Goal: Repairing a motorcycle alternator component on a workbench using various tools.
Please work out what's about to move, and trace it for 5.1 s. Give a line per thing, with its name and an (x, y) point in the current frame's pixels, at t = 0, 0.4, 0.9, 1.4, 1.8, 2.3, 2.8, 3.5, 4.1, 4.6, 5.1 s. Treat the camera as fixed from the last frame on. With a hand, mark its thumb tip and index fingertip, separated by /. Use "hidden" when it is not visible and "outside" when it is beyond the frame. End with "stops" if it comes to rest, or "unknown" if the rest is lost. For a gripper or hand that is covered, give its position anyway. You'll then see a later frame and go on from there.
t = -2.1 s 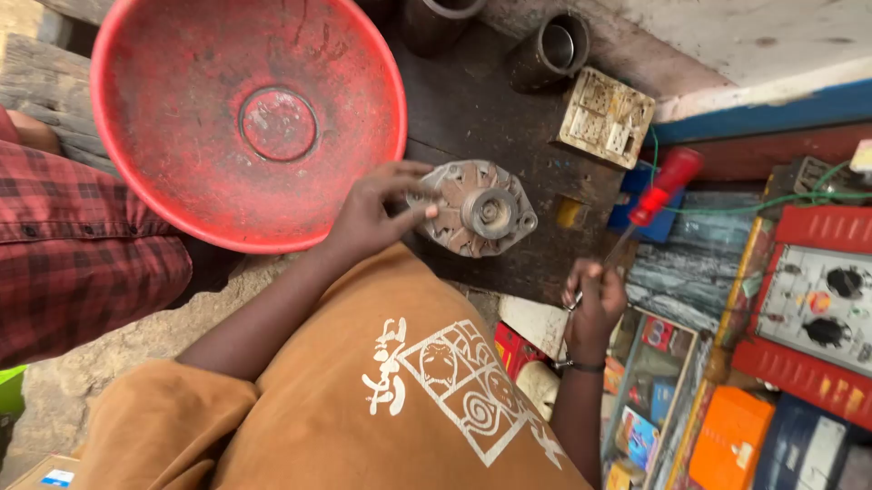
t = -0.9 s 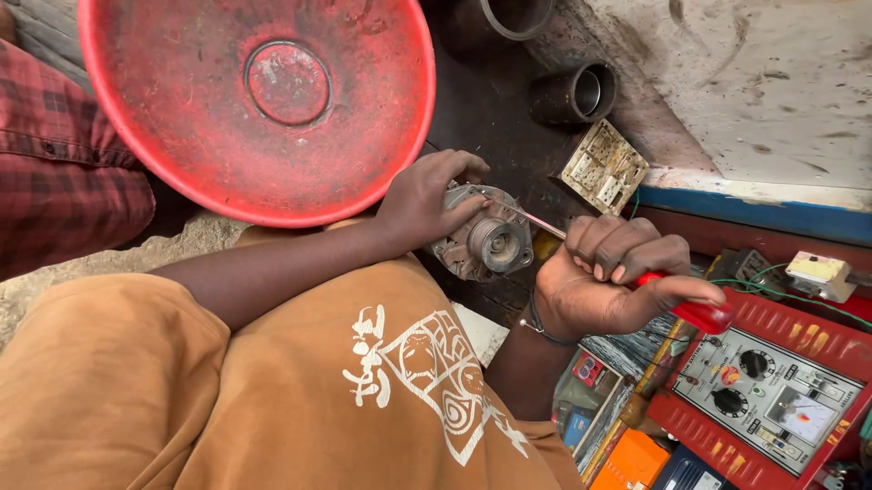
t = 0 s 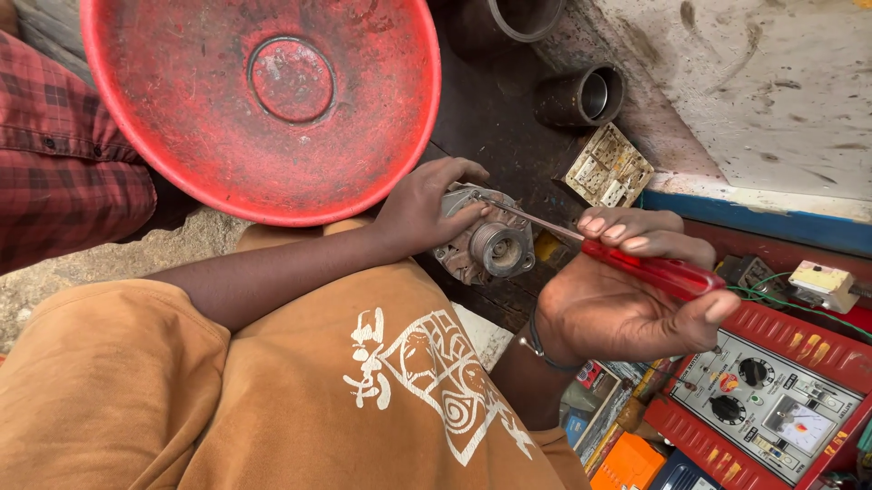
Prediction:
grey metal alternator: (485, 237) (476, 238) (474, 249) (474, 249) (476, 250) (476, 252) (474, 250) (467, 250) (467, 223) (478, 203) (447, 207)
red-handled screwdriver: (599, 249) (583, 238) (549, 228) (543, 216) (522, 174) (496, 118) (510, 149) (551, 205) (617, 293) hidden hidden
left hand: (484, 210)/(481, 175) (464, 238)/(473, 179) (459, 252)/(471, 197) (457, 252)/(474, 194) (448, 244)/(472, 190) (445, 233)/(466, 178) (447, 235)/(472, 184) (444, 250)/(471, 189) (431, 203)/(443, 176) (435, 215)/(425, 184) (400, 213)/(396, 183)
right hand: (740, 323)/(632, 255) (707, 292)/(637, 285) (679, 301)/(631, 308) (723, 299)/(627, 317) (643, 279)/(643, 307) (596, 246)/(629, 263) (604, 270)/(626, 277) (632, 326)/(652, 327) (677, 328)/(686, 318) (439, 277)/(451, 291) (384, 278)/(390, 269)

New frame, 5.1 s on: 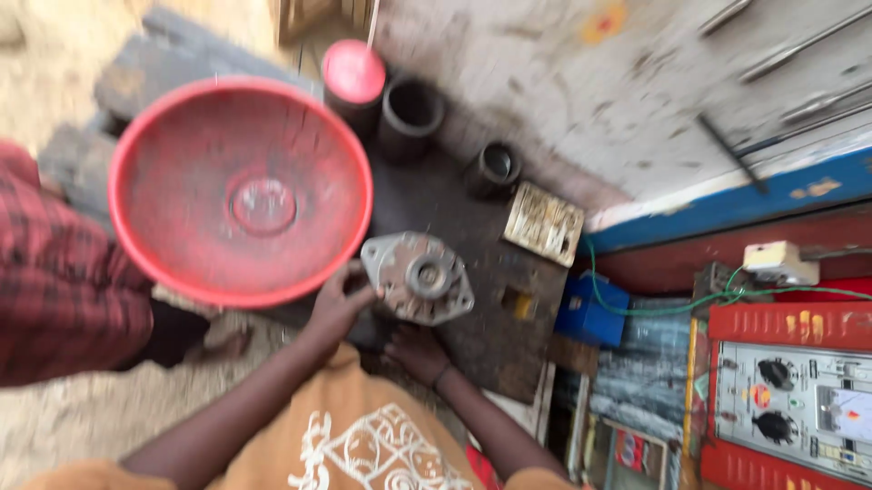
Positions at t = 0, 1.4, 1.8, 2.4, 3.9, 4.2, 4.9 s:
grey metal alternator: (418, 278) (499, 233) (499, 233) (477, 262) (465, 243) stops
steel T-handle socket wrench: hidden hidden (678, 123) (623, 248) (517, 173) (510, 176) (512, 178)
right hand: (388, 362)/(393, 354) (554, 327)/(565, 332) (657, 262)/(734, 243) (674, 251)/(680, 250) (507, 159)/(541, 163) (495, 171)/(569, 186) (521, 144)/(567, 185)

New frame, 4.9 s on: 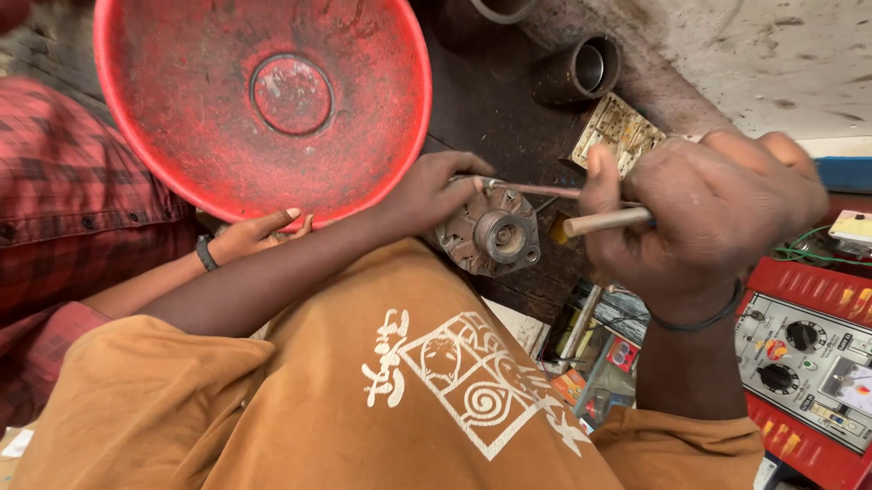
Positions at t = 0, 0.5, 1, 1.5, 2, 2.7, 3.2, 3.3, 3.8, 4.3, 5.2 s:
grey metal alternator: (490, 229) (519, 318) stops
steel T-handle socket wrench: (579, 195) (653, 226) (660, 192) (550, 169) (563, 147) (559, 140) hidden hidden hidden (646, 132) (663, 164)
left hand: (485, 181)/(491, 164) (609, 215)/(690, 165) (632, 195)/(646, 176) (513, 257)/(518, 240) (511, 257)/(517, 237) (518, 238)/(518, 225) unknown
right hand: (601, 153)/(652, 218) (651, 283)/(686, 136) (737, 238)/(725, 218) (655, 220)/(642, 218) (659, 190)/(642, 185) (653, 177)/(647, 174) (603, 177)/(604, 169) (587, 184)/(590, 174) (564, 201)/(557, 191) (666, 222)/(610, 202) (551, 193)/(547, 188)

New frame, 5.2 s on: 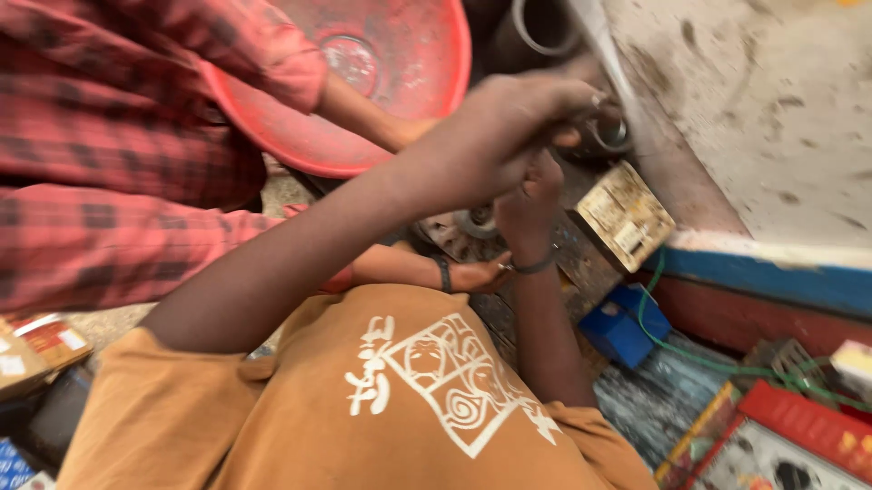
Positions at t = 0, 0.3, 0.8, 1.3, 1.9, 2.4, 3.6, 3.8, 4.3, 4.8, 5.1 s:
steel T-handle socket wrench: (593, 102) (574, 108) (576, 108) (575, 126) (572, 125) (576, 119) (574, 126) (581, 109) (573, 104) (564, 86) (596, 75)
left hand: (552, 136)/(592, 99) (560, 130)/(556, 94) (559, 140)/(555, 83) (546, 154)/(550, 121) (553, 154)/(547, 113) (520, 161)/(574, 123) (526, 159)/(576, 114) (527, 157)/(544, 131) (520, 154)/(570, 106) (546, 131)/(573, 62) (545, 120)/(598, 87)
right hand: (508, 152)/(506, 150) (505, 147)/(503, 153) (494, 144)/(489, 123) (494, 158)/(490, 156) (494, 163)/(493, 153) (487, 163)/(492, 146) (484, 167)/(491, 149) (497, 165)/(491, 156) (500, 156)/(497, 153) (485, 159)/(486, 165) (505, 145)/(509, 135)

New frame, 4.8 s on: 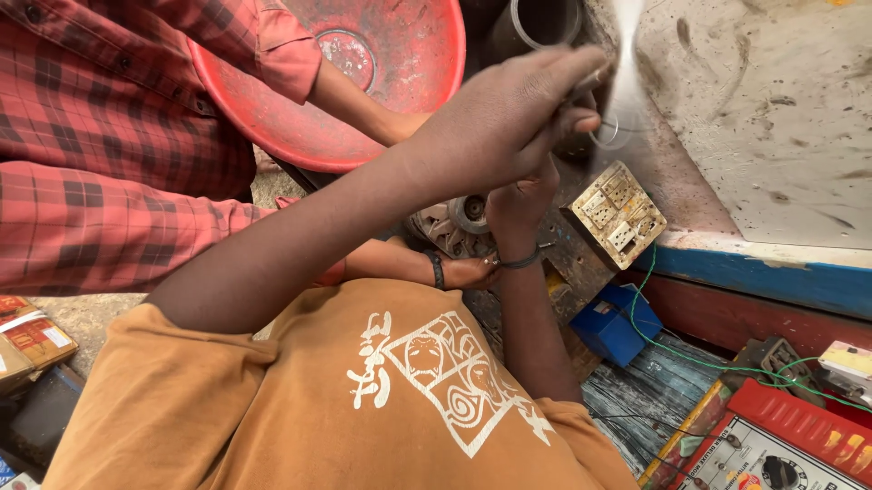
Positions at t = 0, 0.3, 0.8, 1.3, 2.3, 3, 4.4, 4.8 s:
steel T-handle socket wrench: (593, 82) (633, 70) (529, 128) (508, 135) (506, 165) (521, 208) (492, 120) (542, 151)
left hand: (578, 126)/(613, 56) (585, 114)/(647, 81) (513, 166)/(522, 145) (485, 178)/(492, 162) (471, 211)/(538, 146) (478, 276)/(496, 190) (472, 140)/(471, 130) (507, 179)/(592, 172)
right hand: (502, 153)/(503, 159) (528, 140)/(531, 130) (450, 191)/(473, 153) (445, 197)/(449, 170) (452, 186)/(452, 163) (517, 195)/(510, 170) (448, 172)/(447, 138) (470, 171)/(477, 147)

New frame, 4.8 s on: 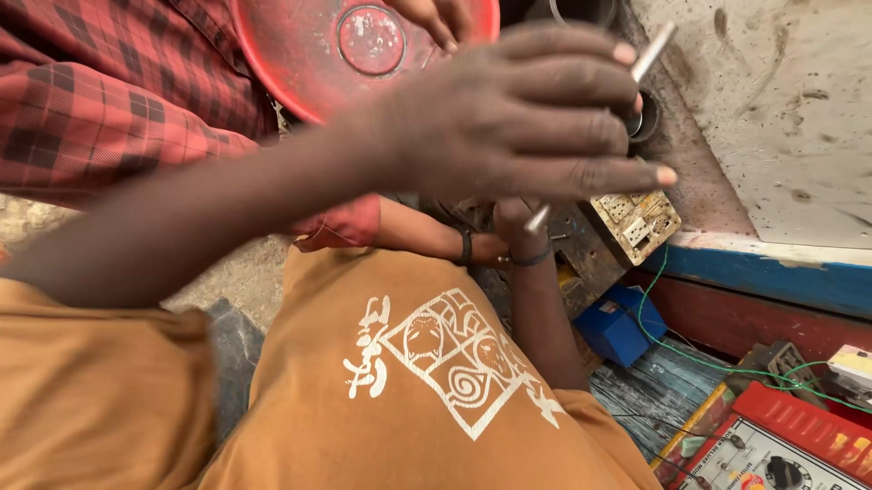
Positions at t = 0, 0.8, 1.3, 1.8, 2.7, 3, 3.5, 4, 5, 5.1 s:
steel T-handle socket wrench: (579, 150) (557, 128) (568, 115) (577, 104) (548, 168) (539, 141) (560, 114) (543, 131) (544, 82) (544, 78)
left hand: (563, 172)/(655, 168) (595, 137)/(588, 136) (610, 150)/(590, 137) (555, 78)/(583, 61) (523, 184)/(543, 160) (525, 167)/(543, 139) (510, 162)/(515, 150) (496, 182)/(533, 144) (480, 176)/(513, 164) (474, 172)/(510, 159)
right hand: (495, 167)/(503, 144) (557, 162)/(538, 150) (512, 157)/(527, 147) (481, 161)/(488, 142) (479, 179)/(491, 177) (504, 187)/(548, 126) (574, 71)/(545, 89) (521, 103)/(516, 70) (490, 152)/(525, 122) (484, 173)/(501, 146)

